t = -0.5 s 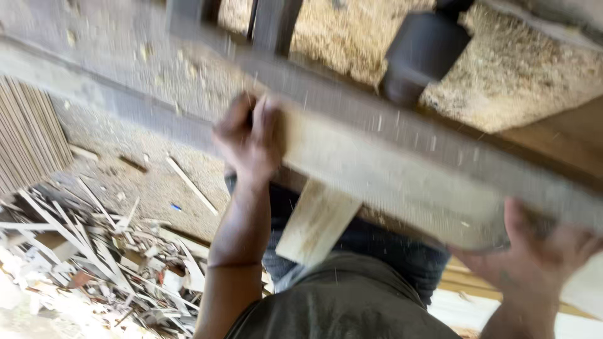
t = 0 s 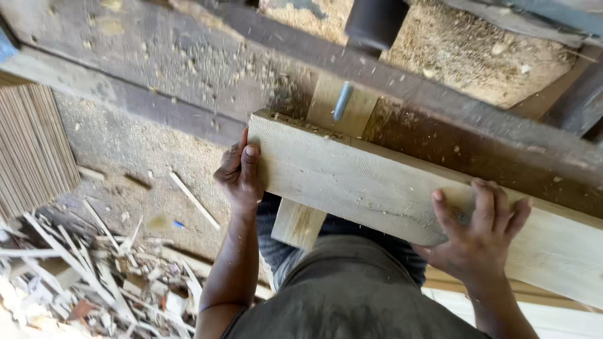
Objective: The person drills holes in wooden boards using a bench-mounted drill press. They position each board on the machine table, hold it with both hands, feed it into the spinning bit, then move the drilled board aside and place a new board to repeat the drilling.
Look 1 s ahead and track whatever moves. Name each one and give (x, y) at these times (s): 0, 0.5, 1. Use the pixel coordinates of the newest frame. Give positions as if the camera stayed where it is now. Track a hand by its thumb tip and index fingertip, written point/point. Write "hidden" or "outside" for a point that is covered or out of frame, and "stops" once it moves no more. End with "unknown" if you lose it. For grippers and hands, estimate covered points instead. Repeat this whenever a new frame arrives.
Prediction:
long pale wooden board: (424, 205) (412, 203) (424, 184)
left hand: (250, 143)/(244, 131) (243, 112)/(244, 103) (266, 113)/(254, 104)
right hand: (407, 244)/(438, 185) (402, 238)/(430, 194) (417, 225)/(456, 172)

